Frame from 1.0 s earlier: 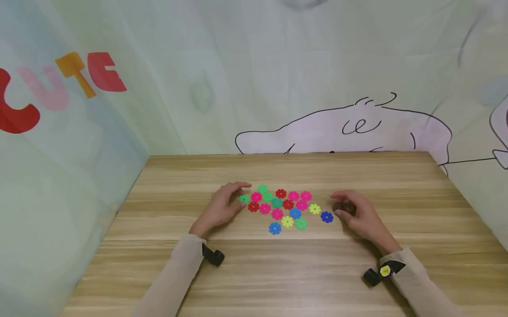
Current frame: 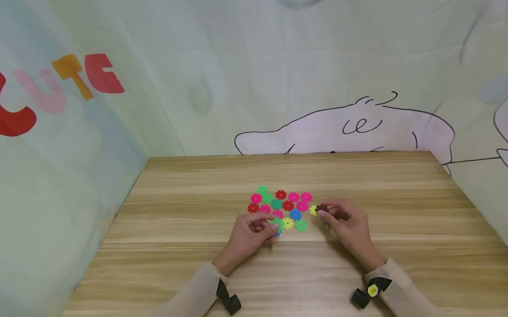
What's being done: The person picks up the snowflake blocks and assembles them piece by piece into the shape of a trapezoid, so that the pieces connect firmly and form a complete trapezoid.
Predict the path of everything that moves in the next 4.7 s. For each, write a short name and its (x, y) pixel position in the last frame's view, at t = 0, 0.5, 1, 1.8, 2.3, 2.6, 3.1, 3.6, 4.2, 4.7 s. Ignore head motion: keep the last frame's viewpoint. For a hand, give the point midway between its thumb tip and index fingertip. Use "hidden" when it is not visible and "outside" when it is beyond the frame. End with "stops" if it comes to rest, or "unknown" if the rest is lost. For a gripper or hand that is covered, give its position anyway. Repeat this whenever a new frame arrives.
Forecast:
brown snowflake block: (321, 208) (299, 225) (292, 231) (292, 229) (292, 226) (291, 224) (292, 225) (294, 231) (284, 231) (281, 227)
yellow snowflake block: (314, 210) (314, 210) (314, 210) (314, 210) (316, 212) (312, 214) (304, 223) (302, 227) (292, 231) (289, 224)
left hand: (268, 222) (273, 226) (274, 230) (273, 226) (274, 229) (272, 227) (274, 228) (277, 234) (277, 228) (278, 225)
right hand: (310, 208) (288, 226) (282, 233) (307, 201) (305, 211) (302, 214) (296, 225) (295, 231) (284, 233) (308, 211)

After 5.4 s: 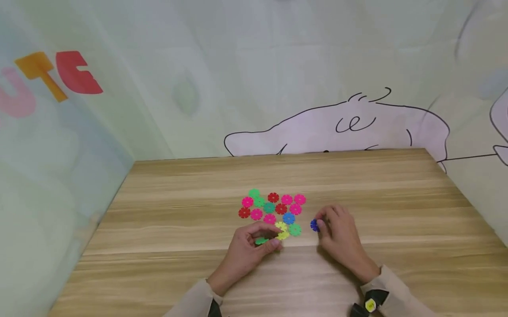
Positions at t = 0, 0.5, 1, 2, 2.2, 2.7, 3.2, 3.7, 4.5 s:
green snowflake block: (261, 241) (262, 241) (263, 241) (262, 241) (261, 248) (262, 263) stops
brown snowflake block: (271, 237) (272, 238) (273, 239) (272, 237) (271, 242) (269, 256) stops
yellow snowflake block: (283, 234) (282, 235) (284, 238) (282, 234) (279, 233) (274, 243) stops
dark blue snowflake block: (315, 225) (301, 231) (295, 234) (290, 230) (286, 230) (279, 234) stops
pink snowflake block: (300, 199) (300, 199) (300, 199) (300, 199) (300, 199) (300, 199) (299, 200) (301, 213) (288, 229)
left hand: (271, 236) (272, 236) (273, 236) (272, 232) (272, 232) (271, 228) (267, 224) (267, 224) (267, 230)
right hand: (307, 222) (290, 230) (284, 232) (281, 226) (282, 227) (291, 212) (291, 199) (286, 214) (277, 232)

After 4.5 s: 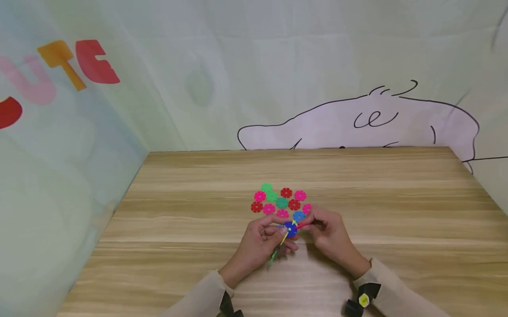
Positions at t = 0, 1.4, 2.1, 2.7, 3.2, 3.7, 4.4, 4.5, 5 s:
green snowflake block: (273, 256) hidden hidden hidden hidden (258, 260) (261, 263) (261, 264) (256, 263)
brown snowflake block: (279, 250) hidden hidden hidden hidden hidden (267, 254) (268, 255) hidden
dark blue snowflake block: (290, 229) (283, 229) (278, 228) (276, 229) (272, 228) (269, 227) (272, 229) stops
pink snowflake block: (302, 225) (295, 230) (289, 226) (287, 227) hidden hidden hidden hidden (282, 229)
pink snowflake block: (307, 209) (310, 210) (301, 223) (297, 225) (293, 223) (288, 220) (292, 223) (293, 224) (292, 228)
right hand: (290, 227) (301, 209) (291, 219) (285, 223) (292, 216) (297, 229) stops

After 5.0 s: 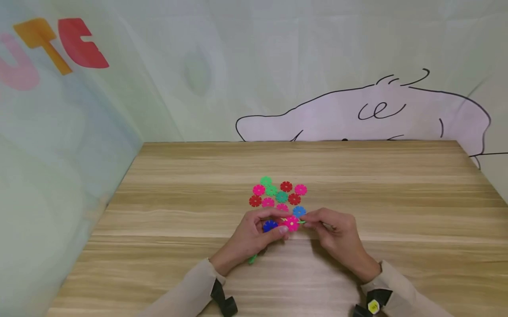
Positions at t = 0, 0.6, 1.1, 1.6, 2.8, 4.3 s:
green snowflake block: (253, 259) (249, 259) (251, 255) (250, 257) (252, 258) (257, 289)
brown snowflake block: hidden hidden (258, 247) (258, 248) (258, 248) (258, 274)
dark blue snowflake block: (269, 226) (266, 226) (264, 222) (264, 222) (264, 223) (259, 252)
pink snowflake block: (291, 224) (288, 223) (286, 217) (286, 219) (285, 217) (273, 235)
pink snowflake block: (301, 189) (301, 189) (301, 189) (302, 192) (304, 211) (286, 217)
right hand: (294, 222) (292, 222) (298, 187) (292, 191) (295, 206) (290, 209)

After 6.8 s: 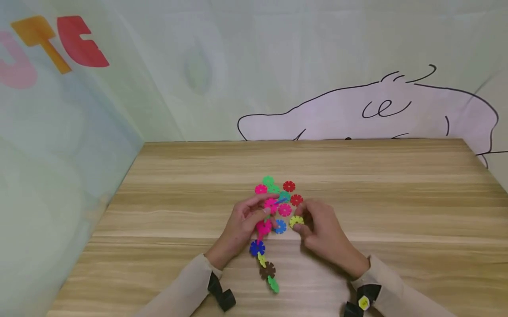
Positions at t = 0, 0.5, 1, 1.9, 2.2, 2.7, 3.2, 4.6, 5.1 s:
green snowflake block: (273, 284) (274, 292) (272, 298) (273, 299) (273, 299) (278, 299) (274, 303) (282, 309) (281, 311)
brown snowflake block: (268, 270) (268, 277) (266, 284) (267, 284) (267, 285) (272, 284) (267, 288) (274, 296) (273, 299)
yellow snowflake block: (261, 260) (263, 265) (261, 271) (262, 272) (262, 273) (265, 272) (260, 277) (266, 285) (265, 288)
dark blue snowflake block: (257, 248) (258, 254) (257, 260) (258, 260) (258, 262) (260, 261) (254, 265) (259, 274) (258, 277)
pink snowflake block: (260, 238) (261, 242) (261, 249) (262, 250) (262, 251) (263, 250) (256, 254) (260, 261) (260, 265)
pink snowflake block: (264, 227) (266, 232) (266, 238) (267, 239) (266, 240) (266, 238) (259, 243) (261, 249) (261, 251)
green snowflake block: (275, 224) (270, 222) (269, 228) (269, 230) (269, 229) (269, 228) (260, 232) (263, 238) (263, 241)
pink snowflake block: (271, 206) (275, 211) (276, 215) (275, 214) (274, 215) (275, 214) hidden (264, 220) (265, 222)
light blue snowflake block: (280, 201) (284, 207) (285, 213) (285, 214) (284, 215) (283, 212) hidden hidden hidden
yellow snowflake block: (296, 222) (299, 206) (297, 207) (294, 209) (293, 210) (293, 207) (282, 209) (284, 213) (285, 217)
red snowflake block: (297, 200) (297, 200) (297, 200) (297, 200) (297, 200) (297, 200) (298, 202) (295, 208) (295, 211)
left hand: (265, 201) (270, 207) (273, 211) (273, 212) (273, 213) (270, 209) (268, 205) (274, 212) (275, 214)
right hand: (285, 221) (289, 203) (288, 203) (284, 206) (283, 209) (286, 200) (288, 205) (287, 207) (284, 211)

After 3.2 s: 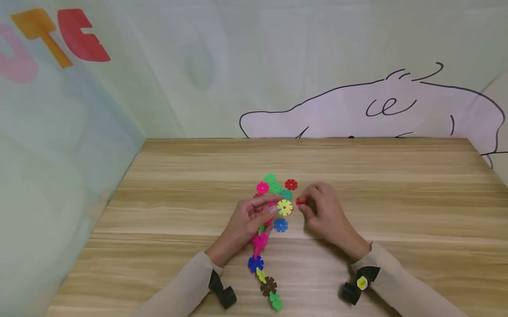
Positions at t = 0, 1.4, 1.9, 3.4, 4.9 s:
green snowflake block: (275, 301) (284, 307) (283, 310) (263, 300) (276, 302)
brown snowflake block: (268, 286) (275, 294) (274, 298) (256, 285) (267, 291)
yellow snowflake block: (261, 275) (267, 283) (266, 286) (249, 274) (259, 279)
dark blue snowflake block: (256, 263) (261, 272) (260, 275) (244, 263) (252, 269)
pink snowflake block: (257, 252) (262, 259) (261, 263) (246, 252) (254, 256)
pink snowflake block: (260, 241) (263, 247) (263, 250) (249, 240) (255, 244)
green snowflake block: (262, 230) (265, 236) (264, 239) (251, 229) (258, 233)
yellow snowflake block: (284, 207) (287, 212) (287, 215) (274, 207) (278, 209)
red snowflake block: (301, 201) (298, 206) (297, 209) (284, 201) (288, 204)
red snowflake block: (291, 184) (291, 184) (291, 184) (302, 192) (295, 199)
left hand: (270, 203) (276, 210) (277, 212) (266, 203) (271, 207)
right hand: (290, 203) (289, 206) (287, 210) (290, 188) (286, 196)

